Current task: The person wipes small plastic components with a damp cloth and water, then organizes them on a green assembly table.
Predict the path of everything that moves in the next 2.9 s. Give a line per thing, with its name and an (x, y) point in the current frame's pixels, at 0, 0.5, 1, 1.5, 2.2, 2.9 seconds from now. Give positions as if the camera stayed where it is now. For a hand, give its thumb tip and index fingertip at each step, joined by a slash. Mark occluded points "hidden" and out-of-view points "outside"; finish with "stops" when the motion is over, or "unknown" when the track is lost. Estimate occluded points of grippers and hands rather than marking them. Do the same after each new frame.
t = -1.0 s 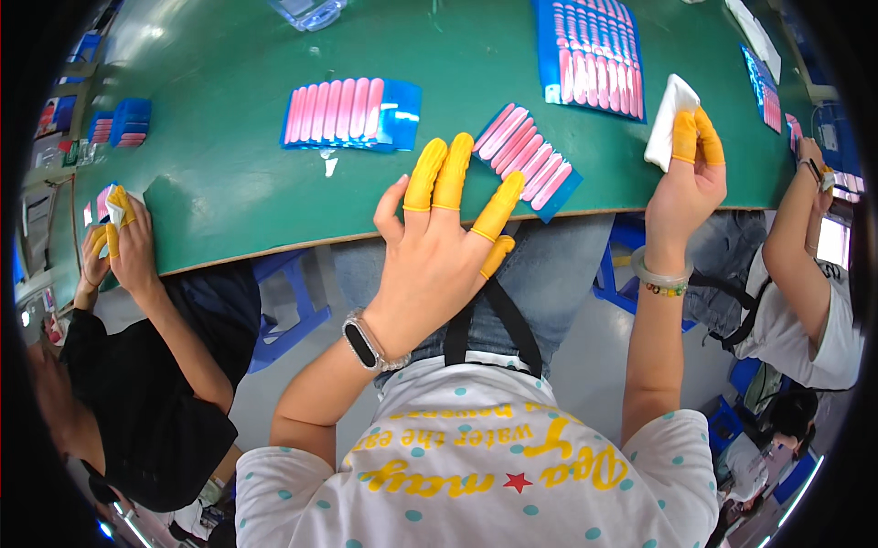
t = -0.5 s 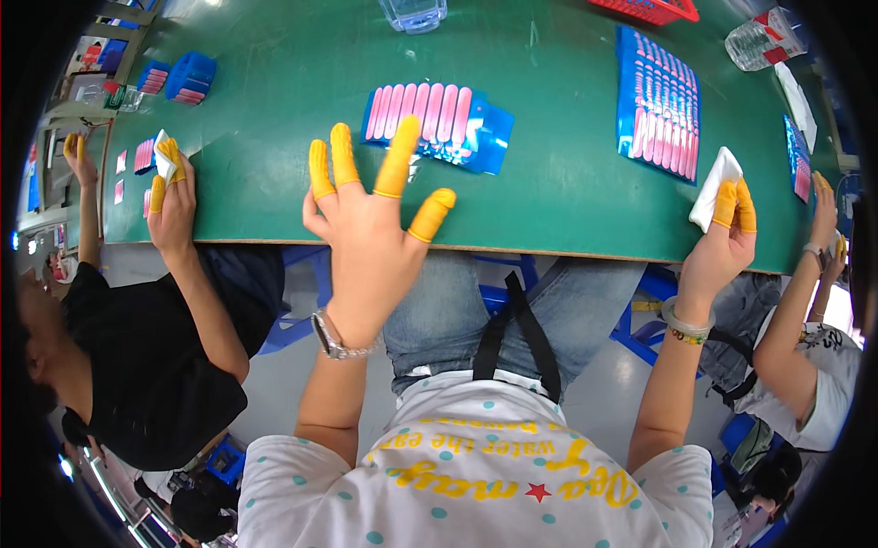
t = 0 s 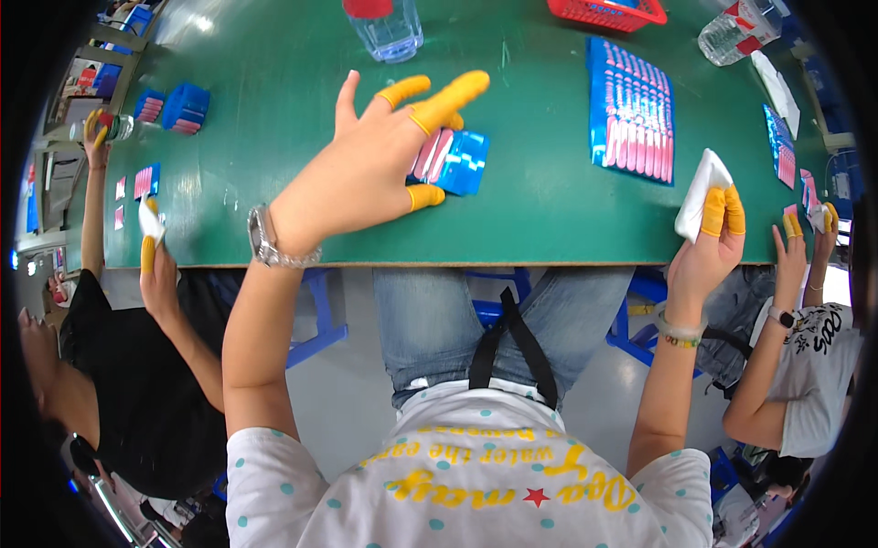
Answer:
white cloth: (702, 195) (548, 132) (529, 124) (551, 131) (636, 111) (591, 109)
clear water bottle with red label: (384, 23) (384, 23) (384, 23) (384, 23) (470, 11) (412, 19)
stack of blue sheets with pink plastic strips: (442, 159) (422, 147) (409, 148) stops
left hand: (430, 199)/(471, 87) (407, 181)/(355, 41) (396, 185)/(346, 52) (369, 55)/(323, 4) (471, 29)/outside (435, 30)/(516, 25)
right hand: (710, 197)/(717, 178) (574, 119)/(544, 91) (548, 106)/(518, 85) (572, 112)/(545, 94) (663, 111)/(654, 83) (617, 116)/(598, 90)

